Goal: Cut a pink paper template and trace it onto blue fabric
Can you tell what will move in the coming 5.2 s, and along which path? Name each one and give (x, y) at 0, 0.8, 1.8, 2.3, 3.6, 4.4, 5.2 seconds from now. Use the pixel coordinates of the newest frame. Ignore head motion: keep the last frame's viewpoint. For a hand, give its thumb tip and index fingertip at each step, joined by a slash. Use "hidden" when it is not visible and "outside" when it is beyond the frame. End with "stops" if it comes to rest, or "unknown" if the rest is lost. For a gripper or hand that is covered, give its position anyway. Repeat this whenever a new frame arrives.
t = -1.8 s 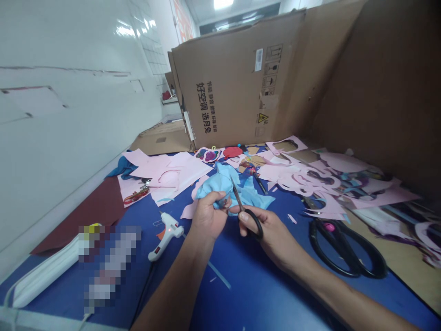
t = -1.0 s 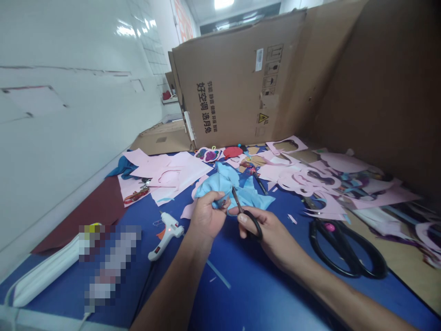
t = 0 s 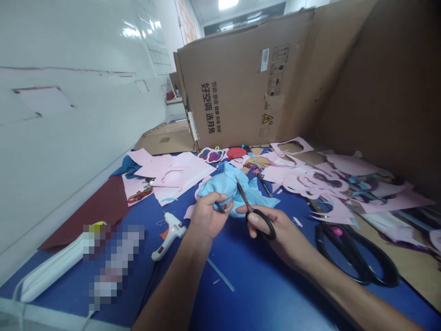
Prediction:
left hand: (228, 197)/(215, 199) (228, 197)/(214, 199) (226, 198)/(213, 198) (225, 181)/(221, 179) (228, 188)/(216, 190) (229, 189)/(217, 190) (225, 190)/(213, 193)
right hand: (246, 213)/(234, 214) (245, 213)/(234, 214) (244, 215)/(234, 215) (240, 219)/(234, 218) (243, 218)/(233, 218) (242, 218)/(233, 218) (239, 222)/(233, 222)

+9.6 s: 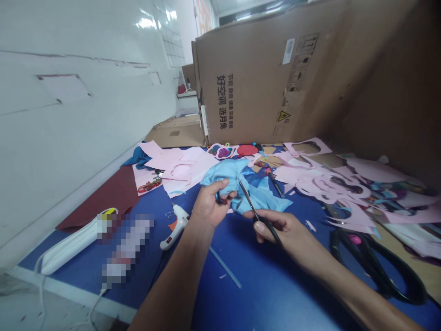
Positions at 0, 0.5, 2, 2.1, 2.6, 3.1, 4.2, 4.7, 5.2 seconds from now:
small black-handled scissors: (254, 212) (260, 212) (256, 213) (256, 213) (257, 212) (258, 210) (261, 205) stops
light blue fabric: (238, 184) (236, 184) (237, 184) (237, 184) (238, 184) (240, 185) (245, 185) stops
left hand: (232, 181)/(219, 185) (228, 180)/(216, 184) (235, 180)/(221, 183) (234, 180)/(221, 183) (233, 181)/(219, 184) (237, 179)/(228, 173) (242, 181)/(238, 168) (245, 182)/(239, 172) (247, 183)/(241, 178)
right hand: (249, 223)/(242, 220) (261, 222)/(248, 221) (251, 220)/(242, 220) (251, 220)/(242, 220) (251, 220)/(242, 218) (251, 217)/(243, 215) (259, 213)/(246, 211) (262, 211)/(249, 208) (262, 210)/(247, 207)

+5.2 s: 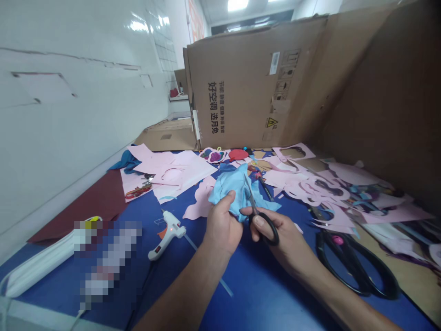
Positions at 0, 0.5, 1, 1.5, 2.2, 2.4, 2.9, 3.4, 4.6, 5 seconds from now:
small black-handled scissors: (254, 208) (254, 207) (251, 209) (250, 210) (255, 207) (255, 207) (256, 207) (257, 206) (258, 211) (267, 212)
left hand: (237, 189)/(232, 183) (237, 189)/(232, 184) (235, 184)/(230, 180) (236, 186)/(230, 179) (241, 198)/(234, 172) (241, 200)/(235, 172) (240, 201)/(235, 174) (241, 202)/(236, 173) (216, 182)/(222, 175) (209, 179)/(220, 181)
right hand: (252, 215)/(239, 213) (252, 215)/(238, 213) (247, 218)/(237, 217) (245, 218)/(236, 217) (252, 215)/(238, 212) (252, 215)/(238, 211) (254, 214)/(240, 212) (256, 213)/(241, 212) (254, 222)/(251, 225) (264, 226)/(257, 215)

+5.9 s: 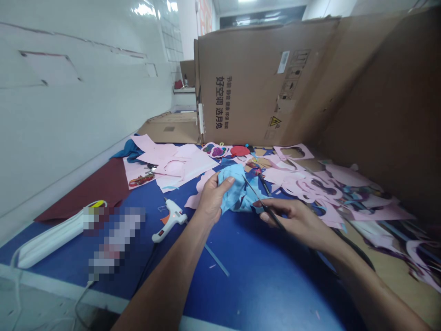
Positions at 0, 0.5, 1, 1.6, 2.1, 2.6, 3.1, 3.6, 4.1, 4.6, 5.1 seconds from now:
light blue fabric: (238, 188) (237, 191) (238, 194) (242, 198) (242, 199) (242, 199) (241, 199) (241, 199) (240, 201) stops
left hand: (239, 177)/(232, 174) (242, 179)/(233, 175) (245, 182)/(236, 177) (250, 186)/(242, 181) (250, 188)/(242, 182) (248, 185)/(241, 180) (247, 184)/(240, 179) (246, 184)/(240, 181) (247, 188)/(242, 185) (245, 189)/(240, 189) (245, 191)/(240, 189)
right hand: (258, 214)/(255, 217) (258, 214)/(249, 211) (262, 215)/(250, 214) (261, 213)/(251, 213) (261, 215)/(251, 213) (261, 213)/(251, 213) (261, 215)/(251, 213) (263, 216)/(251, 214) (264, 217)/(252, 215) (264, 219)/(251, 217) (264, 221)/(252, 219)

